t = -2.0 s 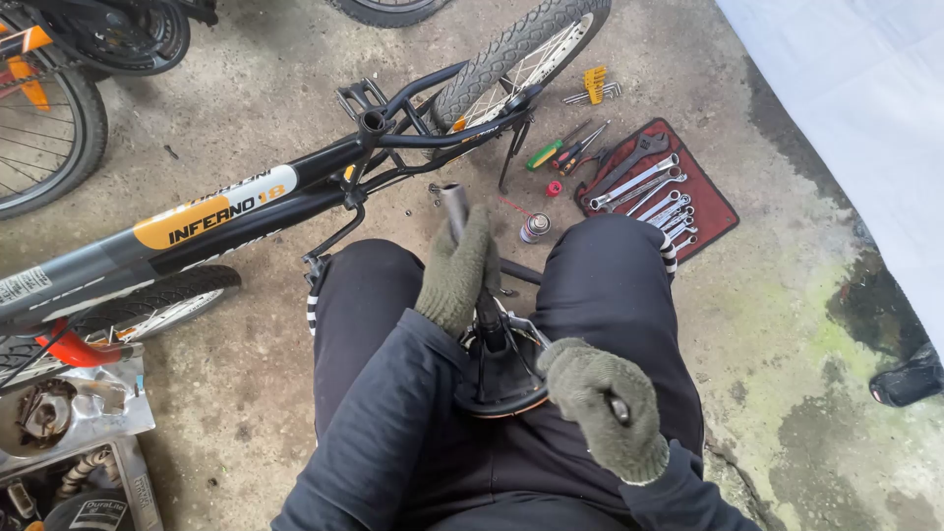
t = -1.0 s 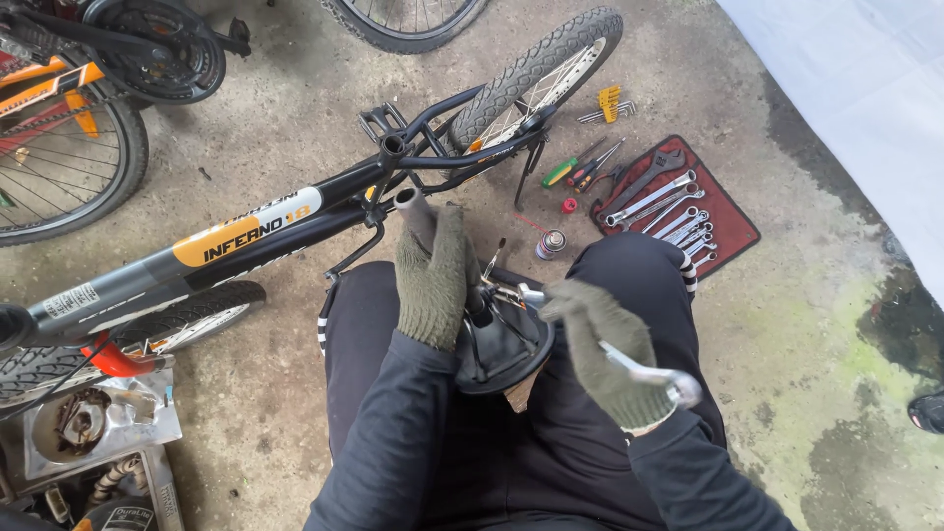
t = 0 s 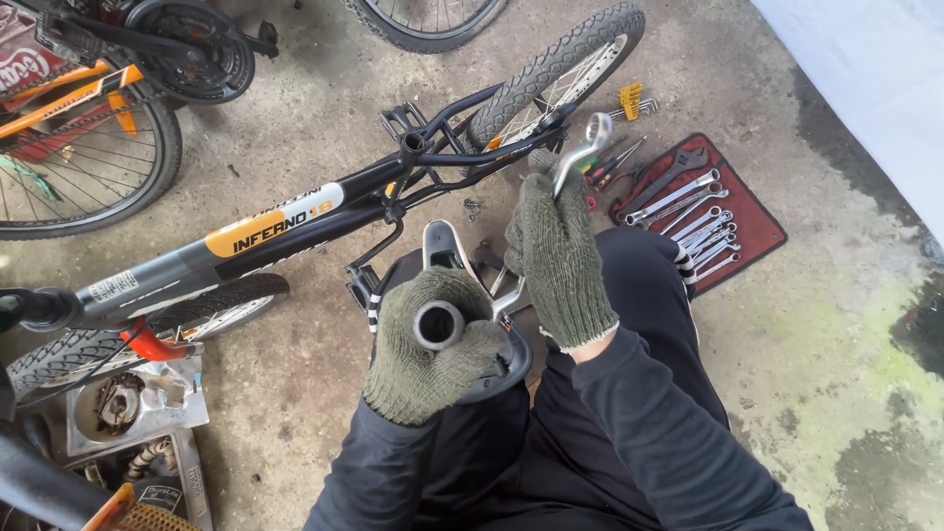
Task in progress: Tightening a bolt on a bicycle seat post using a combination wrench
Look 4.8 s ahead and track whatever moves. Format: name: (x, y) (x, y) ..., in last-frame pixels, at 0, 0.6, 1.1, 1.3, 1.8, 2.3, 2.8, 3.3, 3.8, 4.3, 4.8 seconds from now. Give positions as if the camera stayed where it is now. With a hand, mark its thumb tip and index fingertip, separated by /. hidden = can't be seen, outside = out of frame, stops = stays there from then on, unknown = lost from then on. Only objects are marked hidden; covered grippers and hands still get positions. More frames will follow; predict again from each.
black bicycle saddle with metal seat post: (457, 327) (476, 315) (472, 316) (470, 318) (472, 334) (475, 328) (472, 336) (469, 325) (479, 322) (476, 314) (466, 298)
silver offset ring wrench: (543, 214) (523, 200) (520, 212) (503, 205) (497, 204) (501, 212) (504, 213) (534, 244) (565, 274) (550, 300) (541, 353)
left hand: (506, 321)/(493, 310) (482, 332)/(485, 284) (481, 331)/(466, 282) (479, 339)/(469, 299) (515, 345)/(470, 263) (503, 343)/(489, 288) (497, 327)/(500, 281) (509, 316)/(504, 270) (502, 314)/(507, 276) (494, 339)/(497, 279) (493, 314)/(480, 273)
right hand: (531, 193)/(527, 169) (548, 178)/(517, 180) (525, 187)/(521, 185) (520, 173)/(499, 205) (503, 191)/(516, 221) (526, 87)/(506, 131) (531, 109)/(509, 152) (610, 172)/(563, 207) (665, 214)/(601, 255) (631, 273)/(576, 314) (606, 408)/(569, 402)

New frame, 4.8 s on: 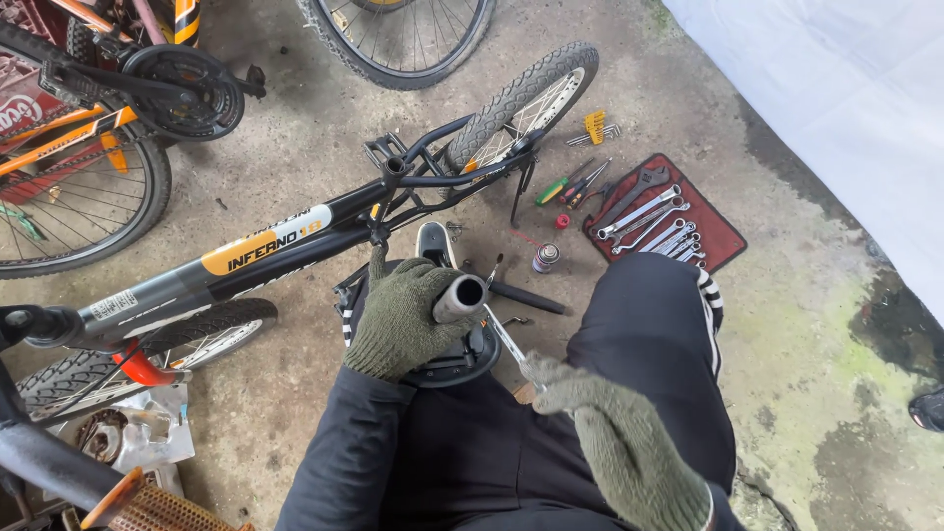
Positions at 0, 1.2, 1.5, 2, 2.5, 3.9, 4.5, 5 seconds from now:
black bicycle saddle with metal seat post: (450, 313) (407, 322) (408, 323) (407, 333) (407, 335) (430, 328) (437, 324) (441, 323)
silver offset ring wrench: (519, 358) (467, 342) (472, 347) (475, 352) (477, 351) (517, 335) (518, 322) (515, 332)
left hand: (476, 327)/(463, 289) (435, 317)/(403, 261) (443, 316)/(392, 248) (454, 335)/(407, 268) (439, 337)/(411, 272) (450, 331)/(442, 280) (456, 331)/(446, 276) (447, 324)/(434, 266)
right hand: (582, 407)/(548, 404) (490, 390)/(493, 373) (489, 384)/(497, 372) (493, 396)/(485, 403) (500, 397)/(483, 350) (545, 350)/(509, 334) (547, 332)/(504, 327) (562, 365)/(543, 362)

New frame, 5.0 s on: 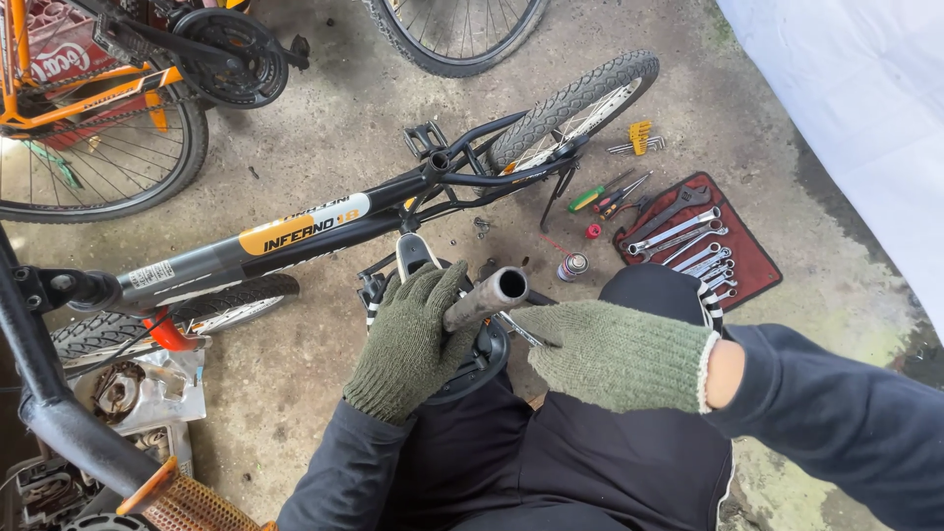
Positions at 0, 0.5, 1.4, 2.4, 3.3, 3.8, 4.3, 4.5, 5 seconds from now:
black bicycle saddle with metal seat post: (456, 317) (447, 327) (418, 323) (439, 319) (427, 322) (424, 324) (431, 320) stops
silver offset ring wrench: (531, 335) (517, 351) (528, 344) (523, 331) (490, 343) (493, 350) (510, 350) (514, 349) (520, 339)
left hand: (462, 319)/(455, 258) (465, 345)/(457, 286) (443, 321)/(425, 272) (468, 310)/(443, 268) (449, 331)/(439, 276) (447, 336)/(439, 275) (451, 331)/(440, 269) (454, 334)/(447, 278) (457, 330)/(454, 291)
right hand: (575, 373)/(556, 369) (523, 376)/(498, 360) (541, 396)/(532, 338) (569, 363)/(554, 354) (502, 397)/(498, 342) (510, 405)/(506, 354) (528, 394)/(509, 340) (540, 400)/(517, 371) (551, 377)/(513, 341)

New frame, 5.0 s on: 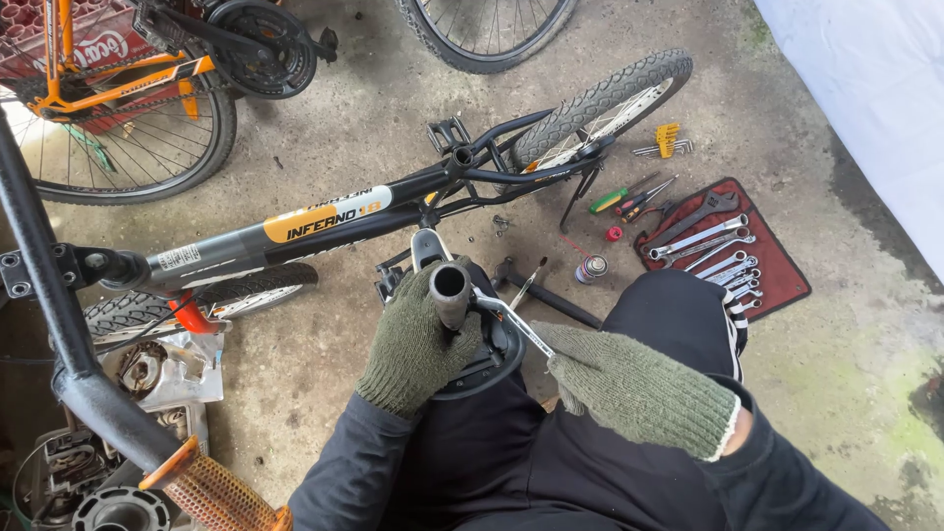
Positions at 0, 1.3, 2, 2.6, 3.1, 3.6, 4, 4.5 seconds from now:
silver offset ring wrench: (537, 338) (523, 344) (524, 347) (539, 335) (540, 320) (533, 323) (513, 340) (511, 339)
right hand: (568, 378)/(530, 339) (542, 389)/(520, 338) (537, 397)/(536, 337) (566, 377)/(544, 341) (580, 353)/(556, 333) (572, 361)/(548, 322) (524, 391)/(518, 332) (528, 395)/(525, 339)

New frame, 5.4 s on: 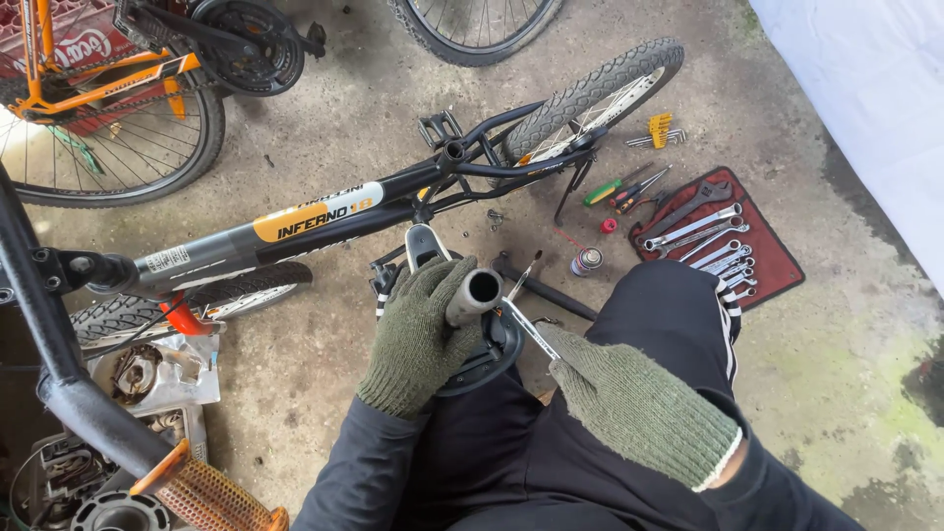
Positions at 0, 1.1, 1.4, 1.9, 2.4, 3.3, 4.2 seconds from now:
silver offset ring wrench: (540, 339) (497, 344) (509, 338) (533, 332) (528, 321) (506, 335) (523, 338)
left hand: (483, 325)/(476, 263) (468, 319)/(461, 265) (466, 320)/(454, 261) (465, 319)/(455, 261) (468, 315)/(461, 259) (469, 319)/(464, 268) (467, 317)/(457, 264)
right hand: (576, 343)/(593, 341) (505, 390)/(506, 329) (521, 388)/(515, 332) (552, 375)/(534, 325) (582, 369)/(553, 345) (514, 387)/(510, 329) (554, 389)/(528, 343)

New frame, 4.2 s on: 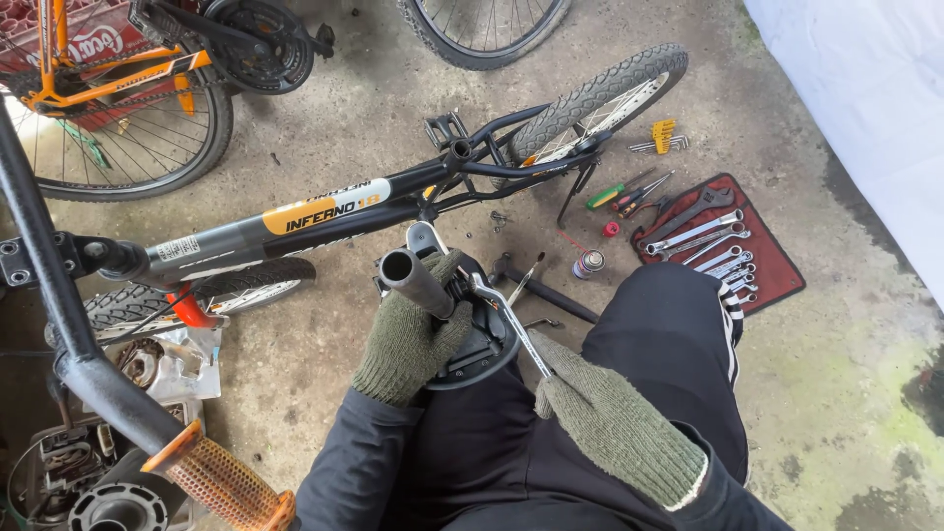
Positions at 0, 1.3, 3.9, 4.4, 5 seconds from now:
right hand: (553, 388)/(528, 342) (532, 380)/(520, 318) (544, 372)/(530, 335) (526, 383)/(519, 326) (546, 377)/(544, 327)

